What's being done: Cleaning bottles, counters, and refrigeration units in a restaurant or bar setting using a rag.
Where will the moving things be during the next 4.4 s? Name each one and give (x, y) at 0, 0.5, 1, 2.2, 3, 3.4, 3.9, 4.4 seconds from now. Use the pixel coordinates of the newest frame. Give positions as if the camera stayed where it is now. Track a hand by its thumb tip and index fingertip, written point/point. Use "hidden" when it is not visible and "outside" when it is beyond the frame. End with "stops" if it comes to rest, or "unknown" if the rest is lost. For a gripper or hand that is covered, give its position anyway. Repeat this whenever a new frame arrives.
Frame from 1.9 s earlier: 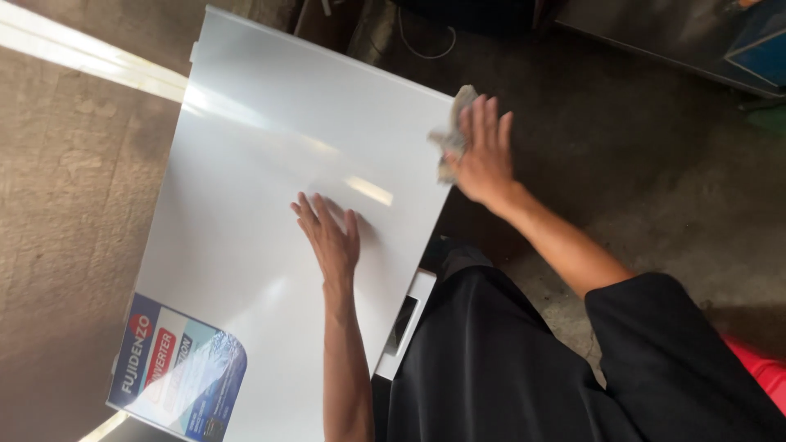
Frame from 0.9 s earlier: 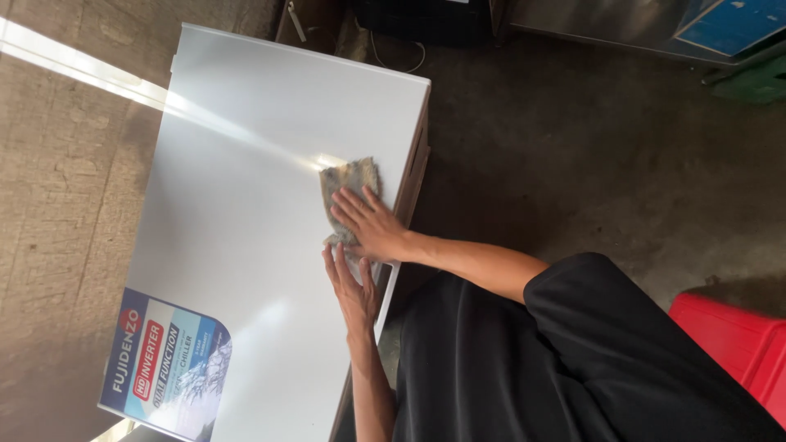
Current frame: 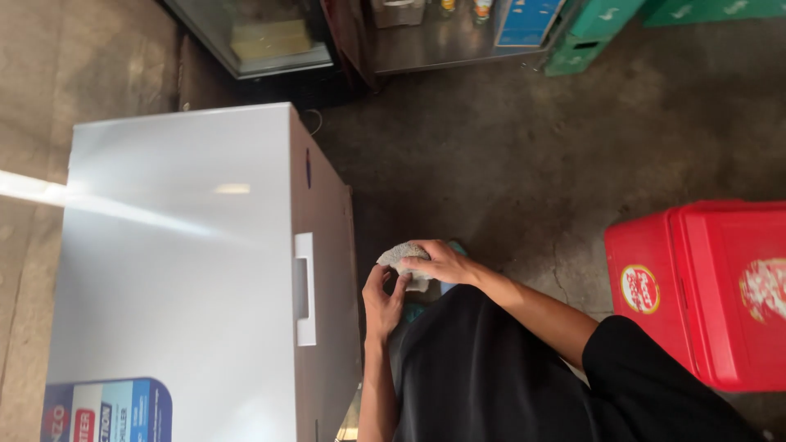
grey rag: (404, 263) (492, 220) (565, 166) (558, 66) outside outside outside outside
left hand: (405, 273)/(395, 261) (495, 210)/(484, 218) (568, 153)/(561, 156) (557, 54)/(556, 51) outside outside outside outside
right hand: (404, 261)/(399, 254) (496, 231)/(492, 202) (576, 177)/(578, 150) (561, 69)/(559, 64) outside outside outside outside

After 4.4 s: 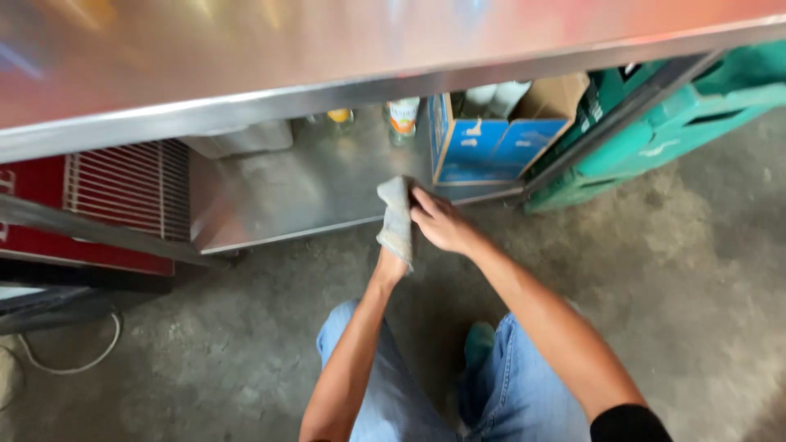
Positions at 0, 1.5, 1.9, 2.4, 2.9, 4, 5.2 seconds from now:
grey rag: (395, 221) (413, 131) (396, 174) (421, 156) (452, 142) (463, 148) (415, 121)
clear glass bottle with white and orange label: (403, 119) (403, 119) (403, 119) hidden hidden hidden (367, 109)
blue cardboard box of bottles: (497, 135) (497, 135) (497, 135) (514, 92) (488, 86) outside outside
left hand: (407, 220)/(399, 194) (397, 129)/(418, 117) (378, 168)/(394, 154) (417, 142)/(428, 136) (456, 123)/(465, 142) (413, 95)/(413, 84) (345, 85)/(354, 98)
right hand: (414, 209)/(417, 187) (427, 122)/(427, 102) (468, 80)/(476, 53) (482, 97)/(483, 86) (501, 77)/(499, 71) (468, 127)/(445, 129) (386, 145)/(386, 96)

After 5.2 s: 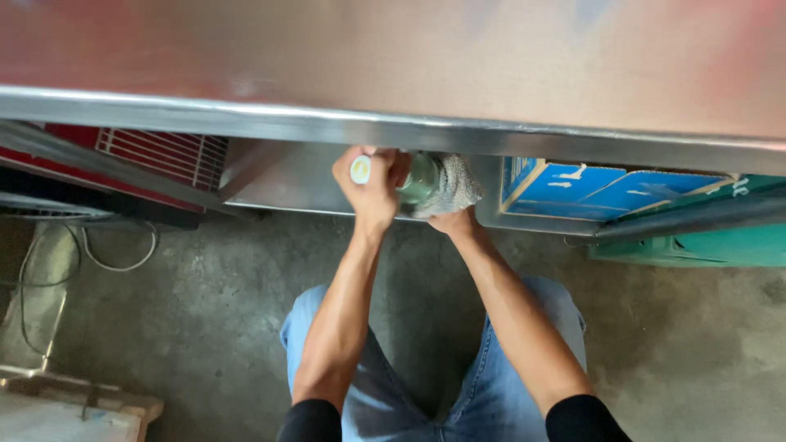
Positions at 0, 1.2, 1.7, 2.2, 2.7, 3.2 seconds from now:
grey rag: (454, 187) (452, 214) (446, 214) (457, 206) (497, 163) (481, 149)
clear glass bottle with white and orange label: (399, 174) (395, 174) (369, 174) (413, 164) (436, 205) (453, 241)
left hand: (380, 144)/(385, 164) (427, 167)/(401, 142) (390, 174)/(377, 138) (450, 185)/(403, 131) (445, 235)/(445, 167) (431, 265)/(496, 231)
right hand: (411, 198)/(432, 146) (487, 167)/(464, 159) (452, 167)/(410, 162) (482, 182)/(455, 163) (452, 172)/(463, 136) (507, 94)/(465, 96)

